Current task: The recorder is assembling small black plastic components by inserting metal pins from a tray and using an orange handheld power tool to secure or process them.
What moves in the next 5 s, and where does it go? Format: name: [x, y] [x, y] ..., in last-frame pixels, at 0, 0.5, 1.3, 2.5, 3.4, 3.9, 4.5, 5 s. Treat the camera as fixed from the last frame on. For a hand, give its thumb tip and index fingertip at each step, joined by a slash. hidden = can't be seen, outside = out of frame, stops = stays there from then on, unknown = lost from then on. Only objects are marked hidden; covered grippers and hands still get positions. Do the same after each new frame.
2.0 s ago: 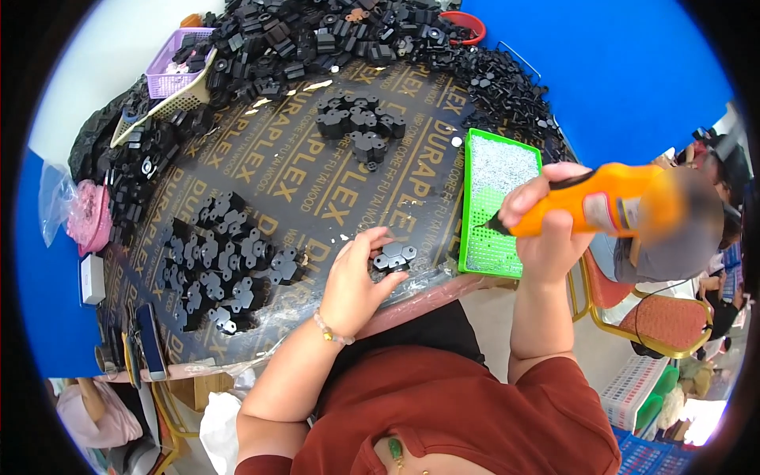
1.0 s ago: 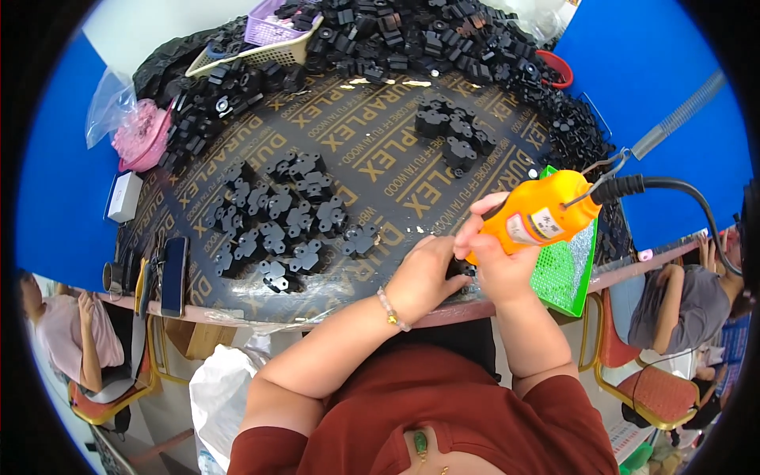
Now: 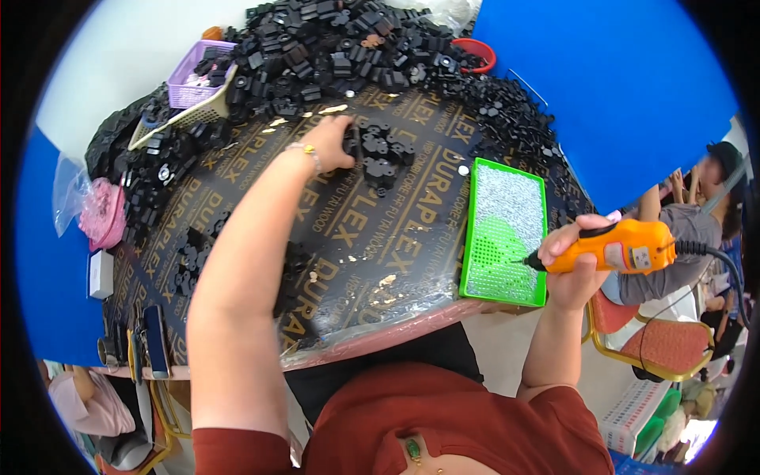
orange electric screwdriver: [608, 247] [579, 216] [509, 240] [497, 241] [587, 226] [464, 251] [425, 248] [580, 238]
black plastic component: [351, 140] [368, 271] [383, 280] [396, 288] [389, 286] [380, 294] [339, 281] [305, 269]
black plastic component: [354, 125] [375, 242] [367, 237] stops
left hand: [345, 166]/[345, 121] [365, 290]/[375, 231] [385, 300]/[376, 270] [394, 306]/[390, 276] [390, 303]/[385, 270] [393, 302]/[391, 272] [398, 303]/[390, 278] [313, 283]/[295, 251]
right hand: [586, 259]/[581, 213] [541, 215]/[546, 195] [443, 285]/[432, 213] [449, 286]/[427, 230] [535, 217]/[548, 194] [395, 313]/[387, 240] [347, 302]/[366, 256] [569, 267]/[543, 196]

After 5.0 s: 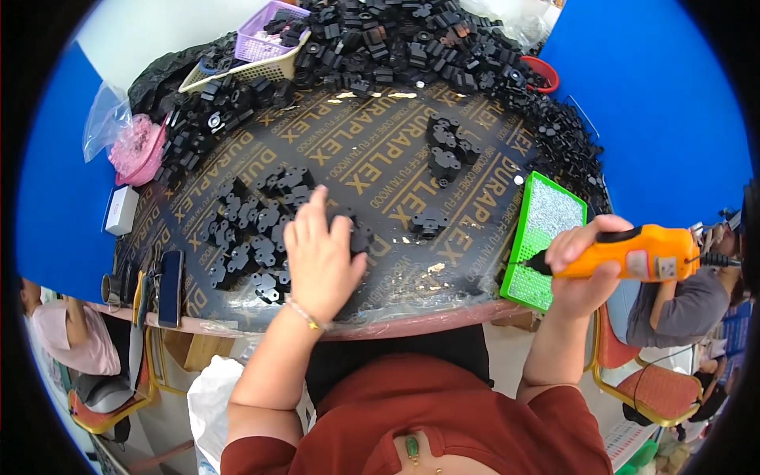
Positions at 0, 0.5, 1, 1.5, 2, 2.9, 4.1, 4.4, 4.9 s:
orange electric screwdriver: [627, 254] [617, 234] [641, 262] [577, 229] [542, 217] [547, 220] [564, 245] [523, 230] [506, 227]
black plastic component: [427, 224] [449, 256] [444, 259] [443, 261] [444, 262] [446, 264] [440, 266] [435, 273] [416, 252]
left hand: [360, 257]/[352, 222] [428, 264]/[438, 239] [440, 280]/[440, 246] [442, 281]/[441, 248] [443, 280]/[443, 248] [443, 284]/[440, 251] [445, 283]/[447, 250] [449, 282]/[447, 253] [453, 277]/[451, 249]
right hand: [616, 276]/[601, 215] [585, 225]/[591, 214] [619, 267]/[612, 227] [526, 253]/[516, 202] [473, 237]/[489, 209] [493, 241]/[496, 201] [506, 276]/[498, 216] [454, 263]/[464, 215] [426, 256]/[447, 219]

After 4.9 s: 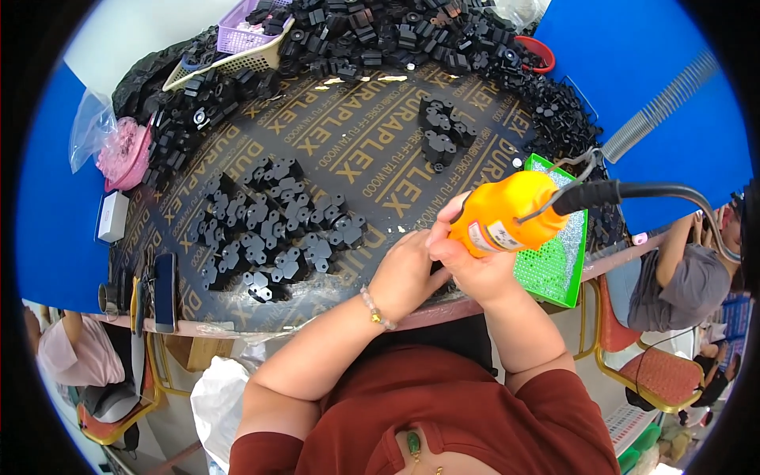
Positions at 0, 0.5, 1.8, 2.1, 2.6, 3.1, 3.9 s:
orange electric screwdriver: [508, 216] [643, 249] [638, 247] [645, 253] [643, 254] [647, 254] [614, 234]
black plastic component: [413, 243] [389, 220] [385, 240] stops
black plastic component: [461, 134] [461, 134] [461, 134] [461, 134] [461, 134] [461, 134] [438, 279]
left hand: [453, 267]/[450, 238] [385, 229]/[374, 180] [432, 292]/[435, 282] [480, 248]/[491, 232] [450, 241]/[441, 235] [488, 203]/[487, 150] [437, 302]/[458, 270]
right hand: [423, 249]/[445, 208] [634, 272]/[618, 203] [613, 245]/[613, 213] [617, 251]/[617, 218] [620, 251]/[619, 220] [620, 251]/[620, 218] [574, 235]/[579, 210]

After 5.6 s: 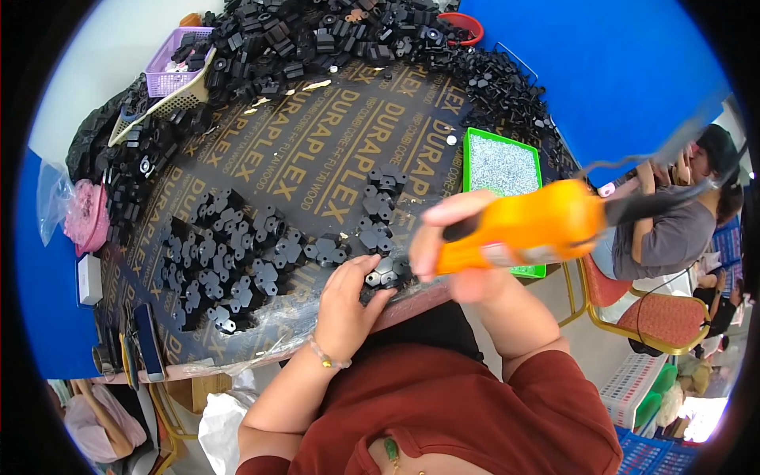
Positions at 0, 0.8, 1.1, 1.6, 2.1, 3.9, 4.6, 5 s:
orange electric screwdriver: [520, 229] [561, 196] [564, 237] [434, 235] [473, 235] [533, 209] [482, 197] [566, 198]
black plastic component: [387, 272] [386, 273] [386, 272] [371, 296] [374, 284] [308, 260] stops
black plastic component: [376, 235] [376, 235] [376, 235] [376, 235] [376, 235] [397, 262] stops
left hand: [389, 293]/[376, 259] [389, 292]/[375, 258] [391, 294]/[377, 259] [390, 290]/[378, 268] [382, 294]/[371, 264] [403, 282]/[394, 248] stops
right hand: [476, 261]/[426, 202] [528, 207]/[523, 174] [538, 285]/[492, 206] [351, 309]/[356, 240] [435, 286]/[382, 226] [480, 270]/[453, 195] [418, 247]/[415, 200] [532, 213]/[521, 178]

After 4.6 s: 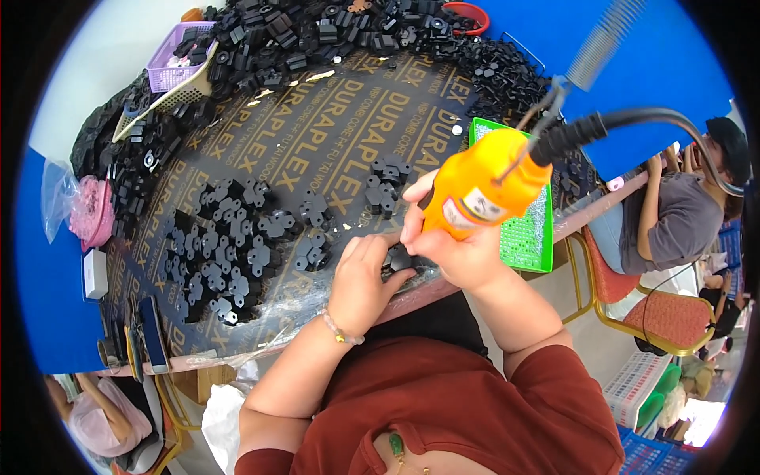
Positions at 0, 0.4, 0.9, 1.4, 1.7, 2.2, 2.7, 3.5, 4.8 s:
orange electric screwdriver: [484, 188] [573, 190] [606, 216] [482, 205] [449, 208] [516, 212] [584, 189] [591, 217] [581, 171]
black plastic component: [401, 256] [401, 256] [401, 256] [386, 271] [388, 266] [391, 259] [360, 248] [311, 231] [311, 231]
black plastic component: [381, 196] [381, 196] [381, 196] [381, 196] [381, 196] [381, 196] [381, 196] [410, 247] [414, 248]
left hand: [406, 274]/[398, 241] [408, 273]/[397, 239] [408, 274]/[395, 239] [410, 269]/[398, 247] [412, 266]/[398, 247] [390, 272]/[374, 244] [398, 227]/[374, 173] [410, 268]/[405, 228] [412, 268]/[411, 226]
right hand: [418, 240]/[416, 191] [537, 205]/[527, 169] [578, 248]/[545, 181] [401, 299]/[387, 212] [370, 284]/[377, 218] [473, 275]/[425, 189] [553, 201]/[547, 167] [549, 258]/[521, 182] [537, 193]/[529, 152]

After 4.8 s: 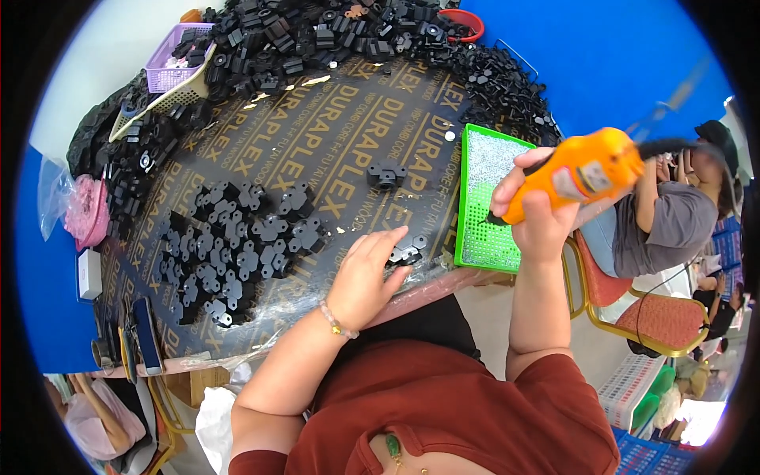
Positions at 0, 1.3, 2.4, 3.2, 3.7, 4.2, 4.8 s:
orange electric screwdriver: [570, 176] [467, 208] [578, 191] [595, 214] [521, 190] [487, 166] [553, 194]
black plastic component: [407, 252] [391, 268] [349, 207] [338, 209] stops
black plastic component: [386, 176] [386, 176] [386, 176] [400, 245] stops
left hand: [405, 271]/[404, 230] [408, 267]/[404, 243] [360, 212]/[344, 159] [403, 264]/[402, 225] stops
right hand: [527, 197]/[519, 158] [401, 270]/[398, 205] [548, 208]/[536, 169] [566, 245]/[543, 176] [458, 227]/[452, 174] [416, 202]/[426, 169] [513, 206]/[508, 175]

